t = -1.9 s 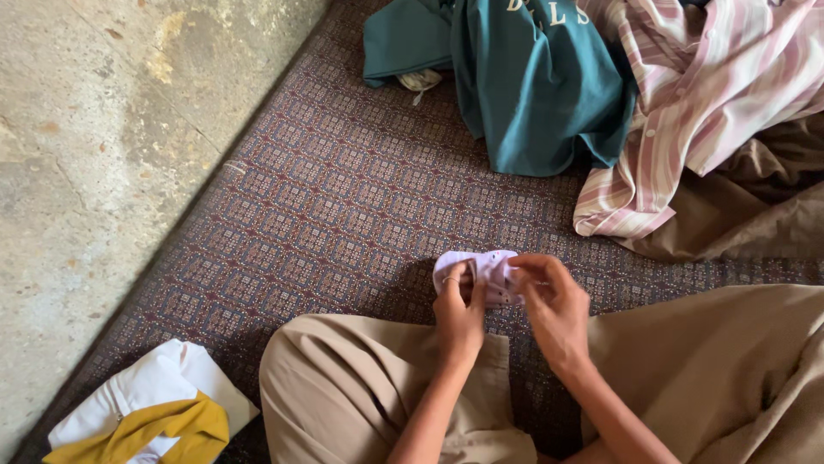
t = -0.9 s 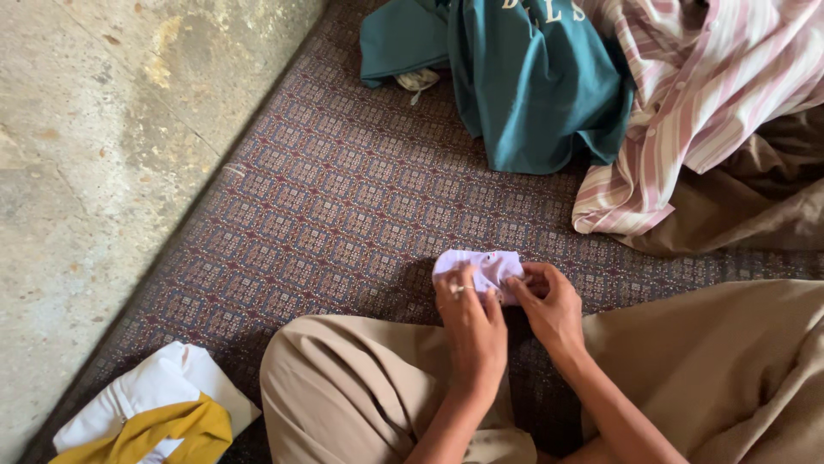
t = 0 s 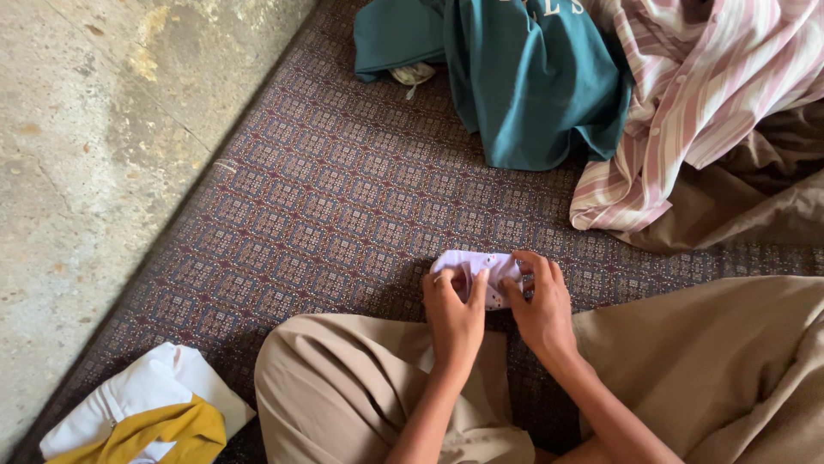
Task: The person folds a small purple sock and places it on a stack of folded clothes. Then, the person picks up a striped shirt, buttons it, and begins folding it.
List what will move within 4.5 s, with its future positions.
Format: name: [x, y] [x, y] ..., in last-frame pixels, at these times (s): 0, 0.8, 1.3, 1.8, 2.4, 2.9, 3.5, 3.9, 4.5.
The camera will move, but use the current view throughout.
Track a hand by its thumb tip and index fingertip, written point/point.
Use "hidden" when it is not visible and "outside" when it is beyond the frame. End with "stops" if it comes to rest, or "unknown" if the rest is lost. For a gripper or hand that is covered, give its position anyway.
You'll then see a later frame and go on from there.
small purple sock: [479, 277] [466, 276] [460, 266] [470, 271] [482, 279] [474, 286] [498, 296] [500, 280] [509, 277]
left hand: [482, 273]/[459, 276] [441, 263]/[432, 265] [465, 277]/[465, 267] [462, 281]/[463, 265] [455, 281]/[466, 269] [460, 260]/[458, 260] [477, 263]/[472, 265] [474, 271]/[453, 263] [501, 287]/[494, 262]
right hand: [507, 281]/[519, 252] [518, 291]/[493, 256] [499, 309]/[473, 273] [539, 298]/[514, 264] [513, 268]/[499, 259] [489, 279]/[485, 274] [527, 261]/[515, 276] [534, 295]/[538, 246] [540, 297]/[533, 238]

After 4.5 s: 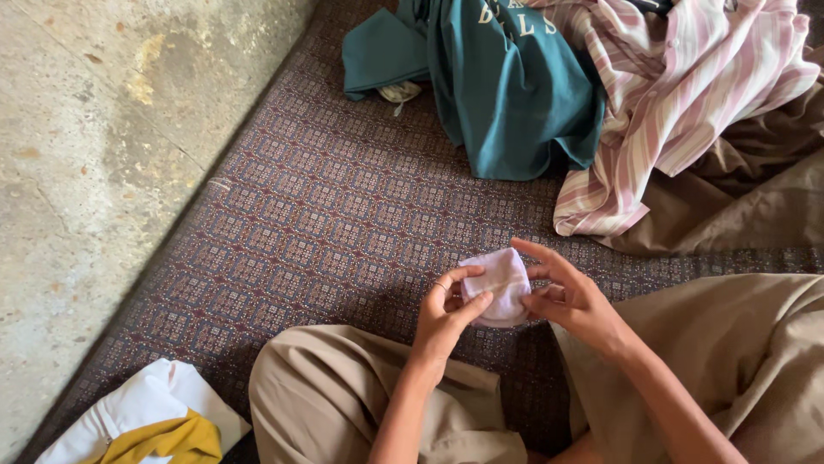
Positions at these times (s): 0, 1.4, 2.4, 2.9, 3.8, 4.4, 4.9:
small purple sock: [497, 286] [495, 292] [494, 300] [483, 297] [489, 286] [491, 288] [502, 296]
left hand: [490, 295]/[483, 271] [484, 296]/[478, 277] [494, 297]/[481, 292] [464, 283]/[465, 285] [480, 298]/[474, 276] [478, 303]/[488, 285] [497, 312]/[470, 268]
right hand: [527, 304]/[519, 248] [507, 308]/[509, 265] [507, 295]/[518, 284] [500, 306]/[497, 293] [521, 304]/[512, 249] [493, 310]/[499, 260] [519, 295]/[515, 274]

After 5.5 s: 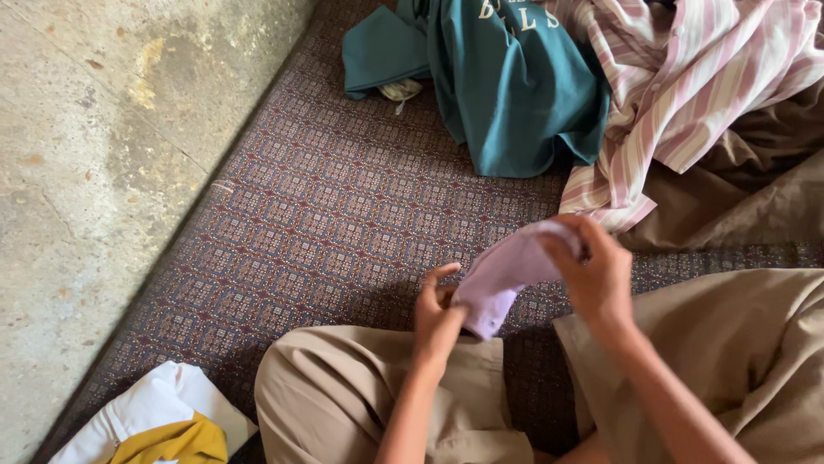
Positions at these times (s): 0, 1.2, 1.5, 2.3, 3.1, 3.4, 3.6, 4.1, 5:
small purple sock: [502, 271] [507, 276] [497, 275] [482, 276] [483, 277] [478, 275] [462, 282] [454, 284] [450, 286]
left hand: [466, 309]/[456, 268] [486, 294]/[483, 280] [469, 294]/[463, 281] [483, 292]/[492, 267] [498, 299]/[480, 270] [489, 291]/[479, 266] [450, 274]/[469, 267] [444, 280]/[440, 278] [428, 279]/[417, 286]
right hand: [544, 244]/[554, 223] [574, 240]/[545, 223] [547, 247]/[543, 254] [535, 270]/[553, 264] [541, 266]/[556, 259] [531, 263]/[542, 254] [490, 282]/[504, 265] [486, 301]/[475, 276] [478, 327]/[447, 295]

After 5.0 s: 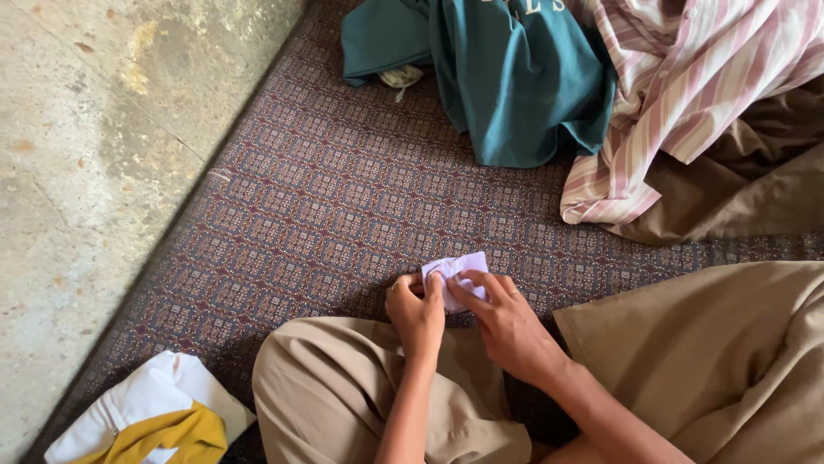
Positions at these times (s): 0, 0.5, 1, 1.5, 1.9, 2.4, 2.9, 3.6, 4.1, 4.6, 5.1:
small purple sock: [456, 278] [495, 277] [490, 289] [488, 290] [465, 275] [479, 267] [475, 268] [476, 275] [482, 278] stops
left hand: [433, 271]/[422, 277] [460, 274]/[454, 266] [446, 251]/[465, 281] [441, 256]/[459, 265] [432, 264]/[436, 265] [421, 245]/[454, 237] [474, 275]/[464, 256] [480, 284]/[470, 257] [483, 287]/[475, 259] [455, 286]/[468, 262] [476, 290]/[476, 268]
right hand: [484, 320]/[453, 287] [517, 256]/[503, 262] [511, 263]/[514, 265] [511, 263]/[513, 279] [530, 298]/[497, 239] [504, 276]/[503, 259] [517, 274]/[515, 245] [508, 292]/[493, 263] [520, 301]/[504, 261] [530, 295]/[524, 278] [520, 306]/[506, 270]

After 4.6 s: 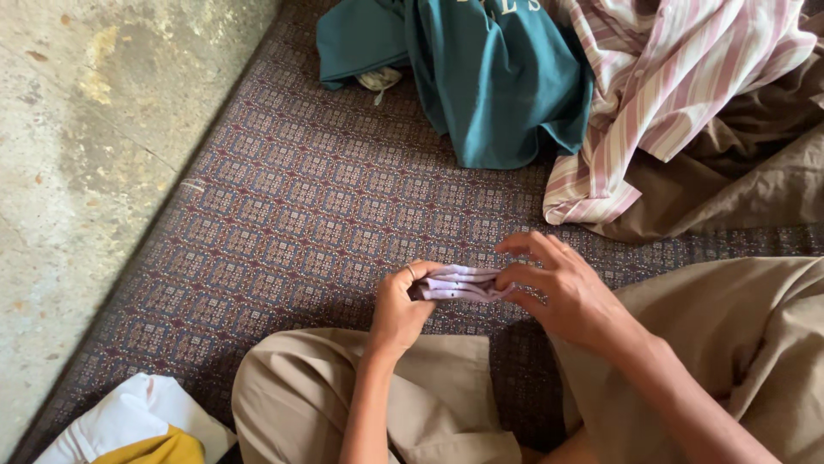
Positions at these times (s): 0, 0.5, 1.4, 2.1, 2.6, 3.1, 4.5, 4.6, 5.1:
small purple sock: [461, 284] [466, 286] [475, 274] [478, 277] [475, 277] [482, 284] [498, 267] stops
left hand: [437, 296]/[450, 271] [458, 299]/[457, 277] [448, 282]/[446, 263] [451, 297]/[468, 287] [464, 293]/[465, 270] [459, 293]/[466, 281] [461, 282]/[459, 279] [467, 289]/[465, 280] [453, 289]/[446, 287]
right hand: [511, 303]/[504, 286] [500, 315]/[486, 279] [513, 285]/[503, 256] [511, 301]/[493, 271] [507, 297]/[503, 270] [513, 305]/[516, 281] [500, 283]/[503, 272] [493, 289]/[493, 278] [492, 290]/[493, 278]

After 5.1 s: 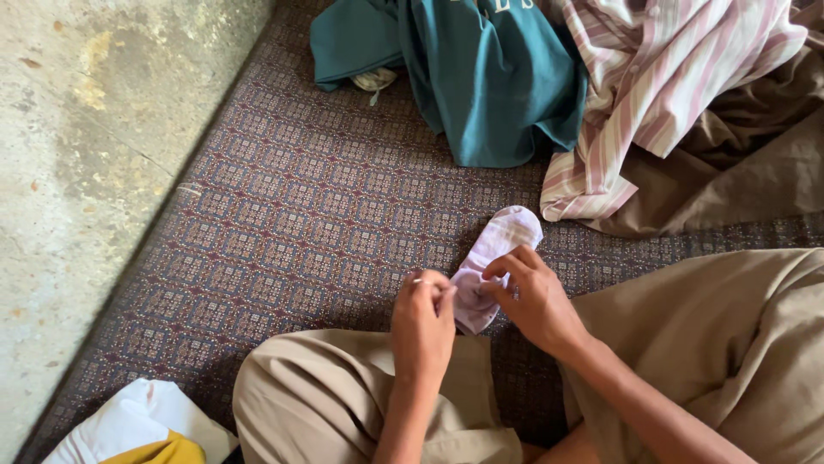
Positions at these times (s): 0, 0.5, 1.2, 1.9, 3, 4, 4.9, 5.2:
left hand: [450, 288]/[443, 285] [450, 304]/[446, 313] [456, 303]/[459, 305] [461, 307]/[466, 304] [442, 312]/[451, 312] [448, 317]/[445, 299] [441, 312]/[447, 309] [447, 304]/[441, 312]
right hand: [489, 288]/[490, 275] [486, 296]/[490, 283] [489, 287]/[486, 278] [503, 284]/[486, 274] [532, 293]/[502, 256] [478, 311]/[476, 297] [513, 311]/[481, 288] [516, 312]/[482, 289]

